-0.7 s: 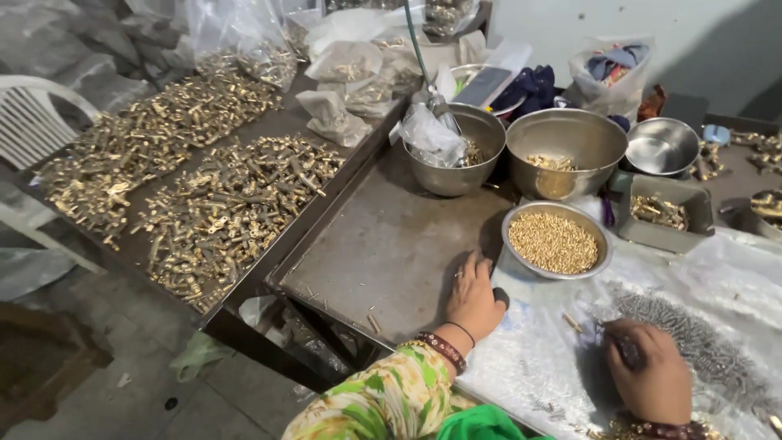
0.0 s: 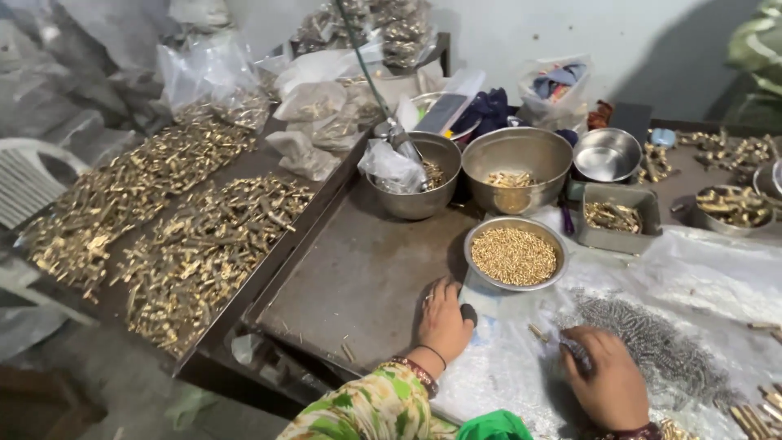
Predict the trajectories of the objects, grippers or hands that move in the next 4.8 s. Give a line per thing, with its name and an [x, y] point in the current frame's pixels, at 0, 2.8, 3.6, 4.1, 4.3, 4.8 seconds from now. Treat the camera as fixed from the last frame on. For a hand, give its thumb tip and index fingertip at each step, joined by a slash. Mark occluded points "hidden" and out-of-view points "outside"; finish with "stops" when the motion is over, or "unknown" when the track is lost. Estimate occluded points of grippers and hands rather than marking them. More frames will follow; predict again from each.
left hand: [468, 321]/[460, 285] [504, 303]/[510, 301] [546, 336]/[556, 320] [531, 330]/[548, 319] [532, 335]/[550, 324] [529, 325]/[537, 306]
right hand: [565, 354]/[568, 336] [544, 328]/[548, 315] [551, 394]/[552, 365] [631, 356]/[631, 336] [701, 335]/[700, 328] [545, 346]/[559, 314]

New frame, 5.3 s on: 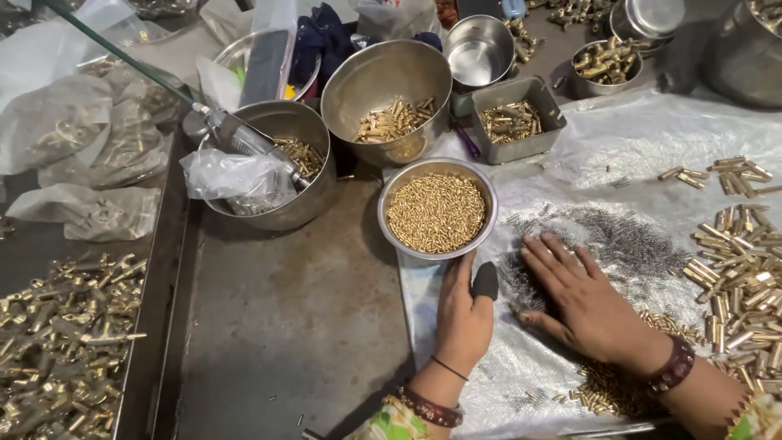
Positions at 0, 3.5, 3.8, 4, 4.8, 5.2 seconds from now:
pile of small steel springs: [593, 251] [570, 283] [570, 283] [570, 283] [570, 283] [557, 271]
large steel pot: [745, 55] hidden hidden hidden [728, 82] [728, 82]
heap of brass valve bodies: hidden [652, 171] [652, 171] [652, 171] [637, 188] [608, 192]
left hand: [487, 276]/[472, 247] [514, 286]/[490, 247] [511, 294]/[493, 247] [512, 297]/[494, 248] [517, 285]/[492, 249] [521, 311]/[506, 263]

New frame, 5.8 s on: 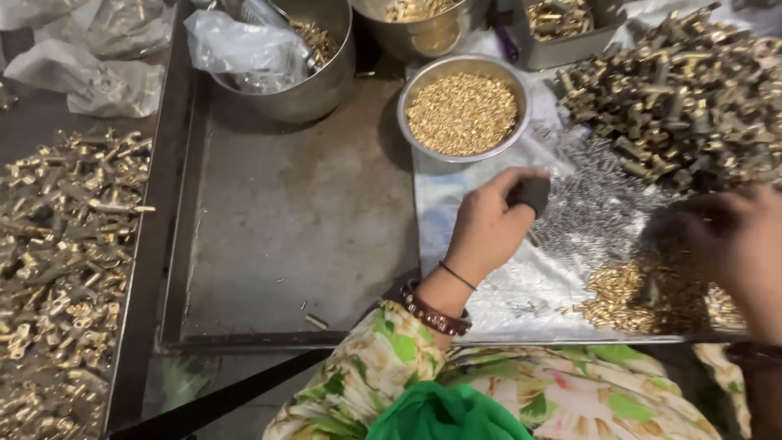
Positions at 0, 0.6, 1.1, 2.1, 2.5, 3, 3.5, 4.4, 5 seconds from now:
short brass sleeve: [316, 321] [316, 321] [316, 321] [339, 319] [444, 222] [555, 231] hidden hidden hidden
brass valve body: hidden [409, 182] [472, 229] [215, 285] [336, 252] [531, 237] [528, 226] [522, 204] [530, 215]
left hand: [524, 209]/[540, 176] [425, 193]/[405, 154] [473, 243]/[473, 214] [246, 284]/[226, 259] [345, 279]/[349, 240] [524, 260]/[536, 232] [523, 254]/[530, 259] [515, 164]/[538, 204] [522, 193]/[535, 217]
right hand: [679, 221]/[692, 212] [490, 246]/[479, 221] [497, 223]/[489, 208] [332, 331]/[328, 308] [446, 238]/[441, 223] [577, 223]/[565, 217] [551, 256]/[547, 232] [563, 320]/[539, 297] [546, 222]/[547, 198]

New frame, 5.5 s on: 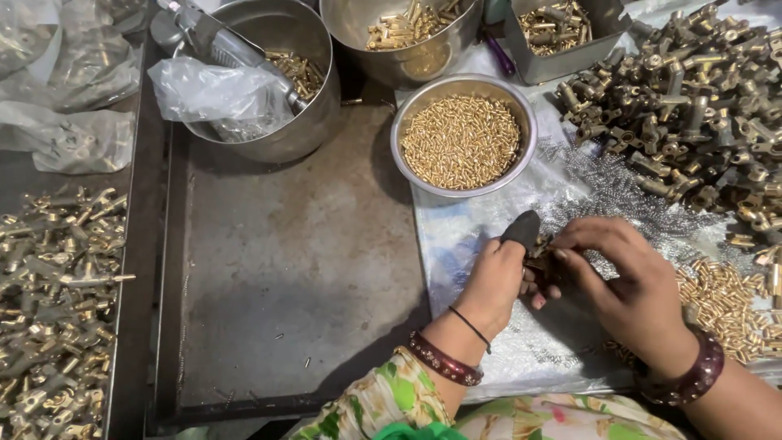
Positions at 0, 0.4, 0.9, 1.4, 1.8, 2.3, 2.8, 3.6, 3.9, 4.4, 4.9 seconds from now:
brass valve body: [539, 257] [545, 264] [527, 264] hidden hidden hidden hidden hidden hidden [551, 315] [540, 295]
brass valve body: hidden hidden [659, 195] [536, 225] [536, 236] [564, 268] [504, 220] [570, 271] [579, 275] [577, 272] [556, 273]
short brass sleeve: [554, 278] [554, 278] [554, 278] [554, 278] [554, 278] [554, 278] [554, 278] [596, 264] [594, 269] [587, 268] hidden
left hand: [526, 231]/[552, 256] [536, 240]/[556, 249] [531, 228]/[551, 245] [532, 252]/[538, 218] [541, 255]/[543, 227] [558, 291]/[569, 258] [523, 237]/[530, 217] [556, 299]/[575, 267] [562, 304]/[574, 270] [574, 297]/[592, 284] [560, 249]/[578, 272]
right hand: [569, 256]/[568, 242] [565, 267]/[567, 250] [669, 206]/[685, 190] [563, 288]/[572, 262] [584, 291]/[578, 262] [602, 278]/[596, 256] [554, 283]/[553, 256] [616, 249]/[602, 236] [612, 249]/[596, 238] [607, 255]/[594, 240] [615, 369]/[597, 341]

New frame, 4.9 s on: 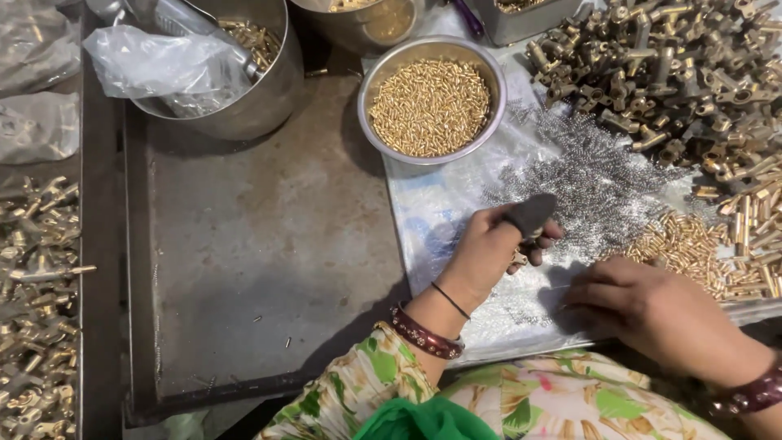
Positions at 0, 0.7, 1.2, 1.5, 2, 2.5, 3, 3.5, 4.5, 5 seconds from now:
brass valve body: [533, 235] [516, 228] [531, 241] [533, 244] hidden hidden hidden [518, 238] hidden hidden
brass valve body: hidden hidden hidden hidden hidden [551, 238] [490, 178] [549, 222] [536, 209] [538, 227]
left hand: [534, 210]/[554, 232] [513, 197]/[535, 233] [523, 208]/[539, 230] [529, 216]/[543, 238] [530, 224]/[549, 224] [553, 271]/[564, 225] [494, 195]/[502, 172] [540, 249]/[559, 208] [547, 229]/[548, 186] [547, 247]/[555, 232]
right hand: [595, 325]/[577, 300] [567, 276]/[570, 255] [555, 245]/[549, 225] [560, 246]/[556, 228] [641, 298]/[648, 274] [618, 258]/[609, 228] [512, 306]/[495, 279] [583, 232]/[582, 213] [702, 195]/[698, 168] [716, 194]/[727, 185]

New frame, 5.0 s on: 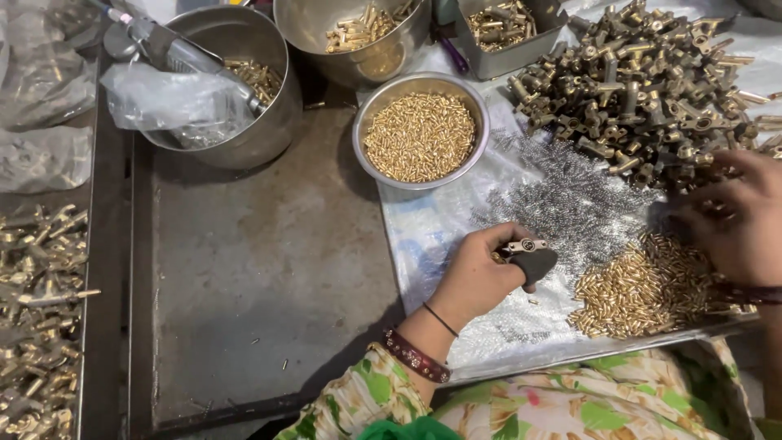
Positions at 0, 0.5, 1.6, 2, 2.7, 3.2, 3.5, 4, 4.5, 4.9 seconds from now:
brass valve body: [525, 246] [530, 250] [542, 269] [540, 268] [537, 264] [521, 251] [509, 241] [522, 249] [528, 259] [524, 269]
short brass sleeve: hidden [591, 236] [553, 260] [555, 264] hidden hidden hidden hidden hidden hidden
left hand: [535, 265]/[541, 250] [528, 273]/[535, 248] [546, 291]/[553, 264] [542, 290]/[552, 267] [546, 289]/[553, 275] [521, 240]/[540, 250] [505, 212]/[527, 240] [514, 220]/[532, 252] [526, 230]/[540, 261] [523, 239]/[542, 256]
right hand: [694, 209]/[703, 201] [574, 253]/[570, 242] [577, 251]/[567, 245] [578, 254]/[568, 249] [567, 260]/[566, 248] [563, 270]/[555, 250] [541, 314]/[530, 293] [547, 261]/[548, 244] [550, 263]/[552, 249] [545, 271]/[548, 254]

